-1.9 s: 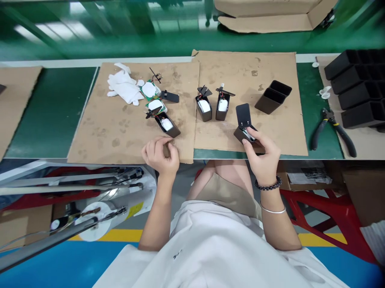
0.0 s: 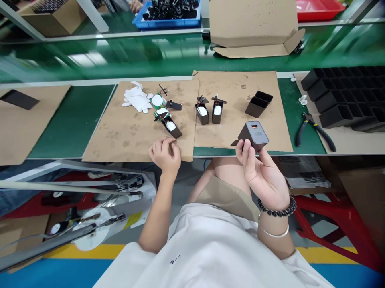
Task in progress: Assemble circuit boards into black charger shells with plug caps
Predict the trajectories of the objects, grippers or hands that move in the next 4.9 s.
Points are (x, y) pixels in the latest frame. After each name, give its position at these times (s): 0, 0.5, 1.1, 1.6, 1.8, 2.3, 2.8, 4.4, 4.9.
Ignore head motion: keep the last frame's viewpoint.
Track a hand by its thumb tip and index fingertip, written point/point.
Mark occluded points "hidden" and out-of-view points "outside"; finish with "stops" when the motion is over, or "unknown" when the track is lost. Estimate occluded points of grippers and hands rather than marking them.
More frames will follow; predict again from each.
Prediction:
black charger with board and loose plug cap: (253, 135) (244, 132) outside (213, 7) stops
left hand: (172, 145)/(175, 141) (172, 145)/(175, 141) (172, 150)/(177, 143) (173, 152)/(177, 143) (173, 150)/(177, 143) (177, 143)/(167, 134) unknown
right hand: (259, 142)/(243, 140) (251, 141)/(236, 141) (248, 38)/(253, 32) (245, 59)/(249, 51) (260, 106)/(261, 104) (251, 118)/(253, 110) (289, 131)/(303, 123) unknown

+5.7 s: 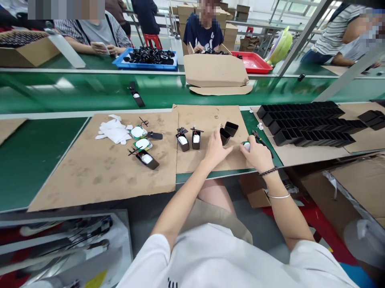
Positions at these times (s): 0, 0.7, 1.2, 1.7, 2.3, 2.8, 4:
black charger shell: (223, 137) (213, 154) (210, 153) (214, 170) (219, 188) (212, 206) (202, 200)
green circuit board with white pad and plug cap: (247, 146) (249, 157) (258, 150) (249, 166) (239, 175) (233, 207) (215, 202)
left hand: (230, 147)/(222, 127) (219, 159)/(211, 145) (219, 158)/(209, 145) (222, 184)/(213, 160) (226, 207)/(220, 172) (229, 229)/(223, 181) (214, 219)/(209, 179)
right hand: (239, 145)/(243, 143) (244, 159)/(252, 156) (258, 149)/(254, 148) (260, 165)/(245, 159) (248, 187)/(248, 162) (241, 227)/(253, 189) (224, 215)/(213, 205)

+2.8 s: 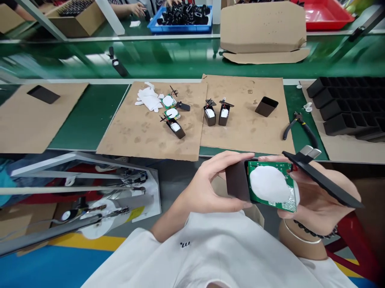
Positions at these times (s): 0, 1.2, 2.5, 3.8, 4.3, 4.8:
black charger shell: (239, 181) (229, 172) (226, 163) (187, 170) (191, 169) (193, 171)
green circuit board with white pad and plug cap: (272, 185) (246, 176) hidden hidden hidden (212, 176)
left hand: (254, 207)/(258, 158) (242, 192)/(241, 152) (230, 185)/(231, 148) (196, 202)/(199, 148) (201, 201)/(205, 146) (199, 197)/(206, 147)
right hand: (275, 208)/(313, 168) (254, 192)/(244, 178) unknown

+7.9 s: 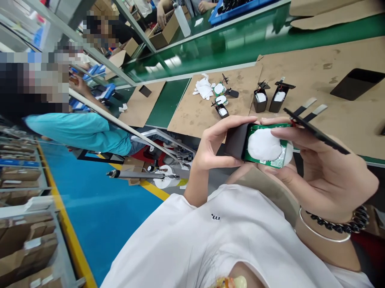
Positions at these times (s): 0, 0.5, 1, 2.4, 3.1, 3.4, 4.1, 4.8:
green circuit board with white pad and plug cap: (267, 145) (261, 145) (267, 143) (268, 141) (265, 147) (262, 146) (265, 138) (258, 145)
left hand: (242, 170)/(253, 120) (241, 166)/(250, 122) (244, 170)/(254, 123) (250, 164)/(259, 122) (241, 164)/(254, 120) unknown
right hand: (267, 164)/(267, 133) (263, 162)/(268, 129) (273, 162)/(261, 135) (271, 156)/(265, 125) (273, 162)/(261, 135) (268, 163)/(258, 141) (269, 150)/(261, 123) (271, 157)/(254, 167)

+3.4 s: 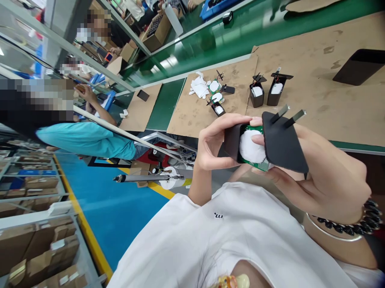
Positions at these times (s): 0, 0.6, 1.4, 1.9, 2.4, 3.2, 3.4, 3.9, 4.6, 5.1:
black charger shell: (234, 141) (235, 137) (234, 143) (240, 141) (247, 138) (289, 126) (292, 124) (300, 117) (320, 106) (331, 91)
green circuit board with white pad and plug cap: (254, 146) (257, 137) (250, 146) (246, 149) (255, 146) (293, 125) (298, 122) (306, 119) hidden hidden
right hand: (262, 163)/(247, 141) (262, 149)/(250, 122) (263, 157)/(246, 169) (262, 167)/(237, 164) (267, 154)/(253, 136) (288, 126)/(290, 114) (290, 127)/(292, 115) (298, 122)/(293, 119) (344, 101)/(317, 98) (357, 92)/(335, 87)

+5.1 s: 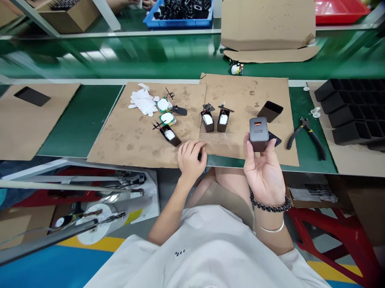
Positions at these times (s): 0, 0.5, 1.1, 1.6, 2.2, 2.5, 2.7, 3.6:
black charger shell: (259, 134) (250, 124) (253, 69) (242, 62) (228, 54) stops
black charger shell: (270, 111) (270, 111) (270, 111) (270, 111) (270, 111) (270, 111) (270, 111) (264, 139)
green circuit board with white pad and plug cap: (236, 70) (236, 70) (236, 70) (236, 70) (158, 10) outside (323, 67) (320, 157)
left hand: (203, 148)/(206, 145) (202, 148)/(206, 144) (202, 147)/(205, 143) (200, 148)/(205, 143) (200, 148)/(205, 143) (208, 146)/(214, 144) (236, 145)/(240, 135) (267, 153)/(271, 131)
right hand: (273, 138)/(261, 132) (259, 130)/(261, 128) (253, 70)/(268, 67) (235, 36)/(237, 34) (188, 34)/(192, 39) (295, 4)/(289, 21) (357, 56)/(335, 62) (341, 164)/(328, 141)

